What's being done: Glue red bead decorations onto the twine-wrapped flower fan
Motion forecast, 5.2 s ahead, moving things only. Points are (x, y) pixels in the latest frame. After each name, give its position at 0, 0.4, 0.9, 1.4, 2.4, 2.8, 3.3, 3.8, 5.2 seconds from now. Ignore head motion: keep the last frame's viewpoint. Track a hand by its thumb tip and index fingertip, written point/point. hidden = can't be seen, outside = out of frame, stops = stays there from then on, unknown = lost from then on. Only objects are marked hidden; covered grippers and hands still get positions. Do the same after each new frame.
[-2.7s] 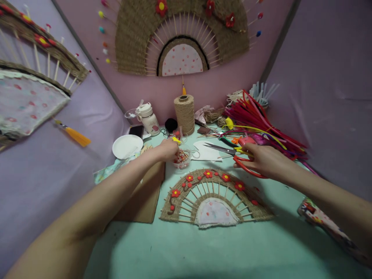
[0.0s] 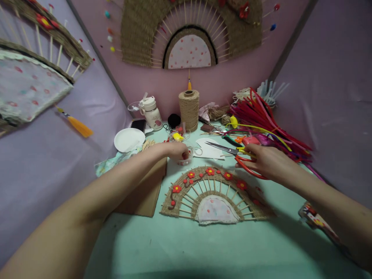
twine-wrapped flower fan: (215, 195) (215, 195) (215, 195) (215, 195) (215, 195) (215, 195) (215, 195) (215, 195) (250, 152)
red-handled scissors: (237, 153) (247, 153) (249, 156) (252, 157) (255, 158) (249, 147) (252, 144) (258, 150) (258, 150)
clear plastic tub of beads: (184, 157) (184, 157) (184, 157) (184, 157) (184, 157) (184, 157) (184, 157) (184, 157) (183, 167)
left hand: (179, 159)/(182, 163) (179, 145)/(182, 146) (181, 157)/(183, 158) (174, 148)/(182, 148) (177, 146)/(186, 144) (179, 145)/(183, 143) (173, 154)/(174, 152) (178, 179)/(179, 173) (179, 177)/(181, 179)
right hand: (239, 159)/(247, 157) (247, 159)/(256, 156) (249, 162)/(258, 161) (251, 163)/(262, 163) (254, 163)/(266, 164) (252, 152)/(260, 150) (254, 149)/(262, 149) (248, 161)/(251, 159) (341, 140)/(339, 145)

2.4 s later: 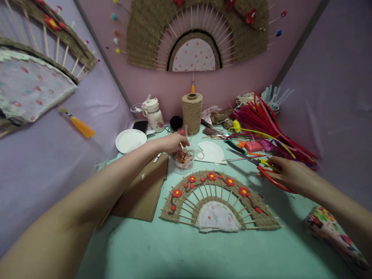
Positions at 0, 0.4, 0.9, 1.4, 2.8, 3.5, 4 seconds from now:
twine-wrapped flower fan: (216, 200) (216, 200) (216, 200) (216, 200) (256, 160) (203, 162) (185, 162)
red-handled scissors: (259, 164) (252, 152) (255, 148) (259, 154) stops
clear plastic tub of beads: (183, 160) (183, 160) (183, 160) (183, 160) (184, 171) (215, 224) (215, 224)
left hand: (179, 148)/(188, 147) (181, 148)/(185, 146) (175, 157)/(176, 155) (180, 183)/(180, 176) (180, 181)/(182, 183) (193, 188)/(186, 180) (190, 180)/(188, 174)
right hand: (257, 170)/(269, 171) (256, 158)/(263, 155) (257, 155)/(265, 155) (251, 167)/(254, 165) (354, 153)/(351, 157) (233, 148)/(238, 150) (216, 154)/(221, 145)

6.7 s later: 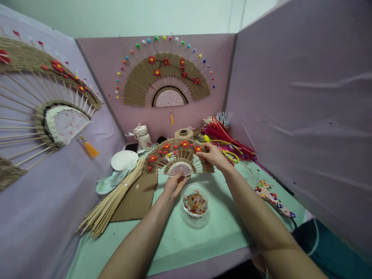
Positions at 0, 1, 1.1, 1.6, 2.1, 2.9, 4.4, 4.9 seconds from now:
twine-wrapped flower fan: (178, 158) (186, 157) (185, 157) (187, 156) (190, 156) (189, 157) (183, 161) (183, 161)
large twine spool: (184, 137) (184, 137) (184, 137) (184, 137) (184, 137) (184, 138) (173, 132) (172, 131)
left hand: (182, 170)/(181, 168) (185, 171)/(184, 169) (185, 171)/(184, 168) (174, 159)/(168, 152) (178, 152)/(174, 143) (178, 152)/(177, 152) (176, 160)/(174, 164) (176, 160)/(175, 165)
right hand: (196, 153)/(197, 149) (200, 152)/(202, 147) (200, 152)/(203, 144) (204, 142)/(204, 137) (195, 134)/(189, 128) (197, 136)/(195, 134) (168, 129)/(172, 122) unknown

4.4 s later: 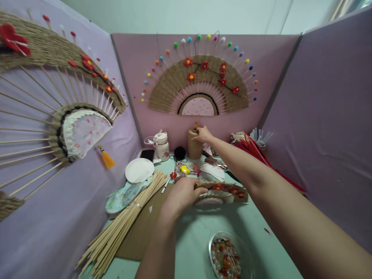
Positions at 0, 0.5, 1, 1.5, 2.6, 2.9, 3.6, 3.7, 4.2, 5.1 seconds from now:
twine-wrapped flower fan: (215, 194) (215, 193) (216, 194) (214, 194) (215, 196) (216, 196) (219, 202) (219, 202) (225, 210) (221, 200)
large twine spool: (195, 143) (195, 143) (195, 143) (195, 143) (194, 143) (199, 138) (217, 179) stops
small twine bundle: hidden (220, 148) (218, 149) (213, 142) (214, 147) stops
small yellow packet: (185, 169) (185, 169) (185, 169) (185, 169) (185, 169) (185, 169) (185, 169) (185, 169) (185, 169) (197, 173)
left hand: (205, 189)/(201, 194) (206, 190)/(202, 194) (204, 190)/(200, 196) (205, 189)/(201, 194) (206, 196)/(201, 198) (203, 194)/(200, 198) (215, 198)/(207, 200) (215, 198)/(207, 198) (215, 205)/(208, 197) (207, 199)/(201, 201)

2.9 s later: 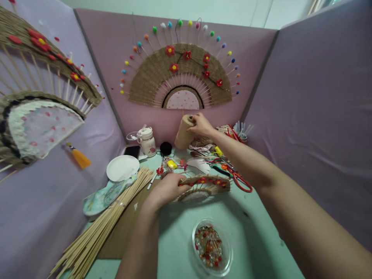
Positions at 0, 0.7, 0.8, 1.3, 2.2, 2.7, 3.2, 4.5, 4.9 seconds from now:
twine-wrapped flower fan: (199, 188) (201, 191) (201, 191) (203, 197) (203, 194) (202, 193) (201, 194) hidden (200, 190)
red-handled scissors: (237, 177) (237, 177) (237, 177) (237, 177) (237, 177) (237, 177) (241, 179) (238, 170) (244, 170)
large twine spool: (185, 133) (202, 172) stops
small yellow packet: (172, 164) (172, 164) (172, 164) (172, 164) (184, 168) (191, 170) stops
white paper cutout: (199, 165) (199, 165) (199, 165) (199, 165) (204, 165) (208, 165) stops
left hand: (187, 187)/(185, 191) (198, 190)/(191, 193) (197, 190)/(191, 191) (197, 196)/(192, 189) (190, 192)/(185, 194) (192, 193)/(191, 189) (189, 194)/(185, 185) unknown
right hand: (187, 130)/(191, 122) (216, 177)/(218, 181) (217, 179)/(219, 181) (219, 167)/(219, 171) unknown

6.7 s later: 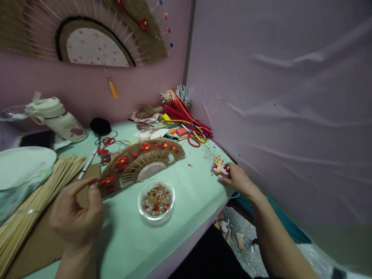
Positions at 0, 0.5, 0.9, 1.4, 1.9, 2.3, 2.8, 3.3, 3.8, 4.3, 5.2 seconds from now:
floral-patterned glue gun: (221, 168) (238, 165) (235, 173) (232, 181) (232, 182) (229, 183) (228, 185) (216, 189) (215, 193) stops
small bead: hidden hidden hidden hidden hidden hidden hidden (130, 141) (138, 139) stops
left hand: (98, 186)/(94, 178) (100, 185)/(101, 178) (107, 187)/(108, 180) (152, 200)/(153, 204) (152, 203)/(152, 206) (152, 204)/(153, 205) (155, 197)/(155, 200) (136, 145)/(132, 143) (138, 141)/(137, 139) stops
right hand: (221, 176)/(224, 167) (239, 167)/(233, 167) (234, 178)/(226, 175) (230, 189)/(223, 186) (230, 190)/(230, 199) (227, 190)/(226, 201) (227, 194)/(225, 202) (218, 202)/(213, 208) (219, 203)/(214, 212) (217, 205)/(210, 210) (216, 206)/(207, 207)

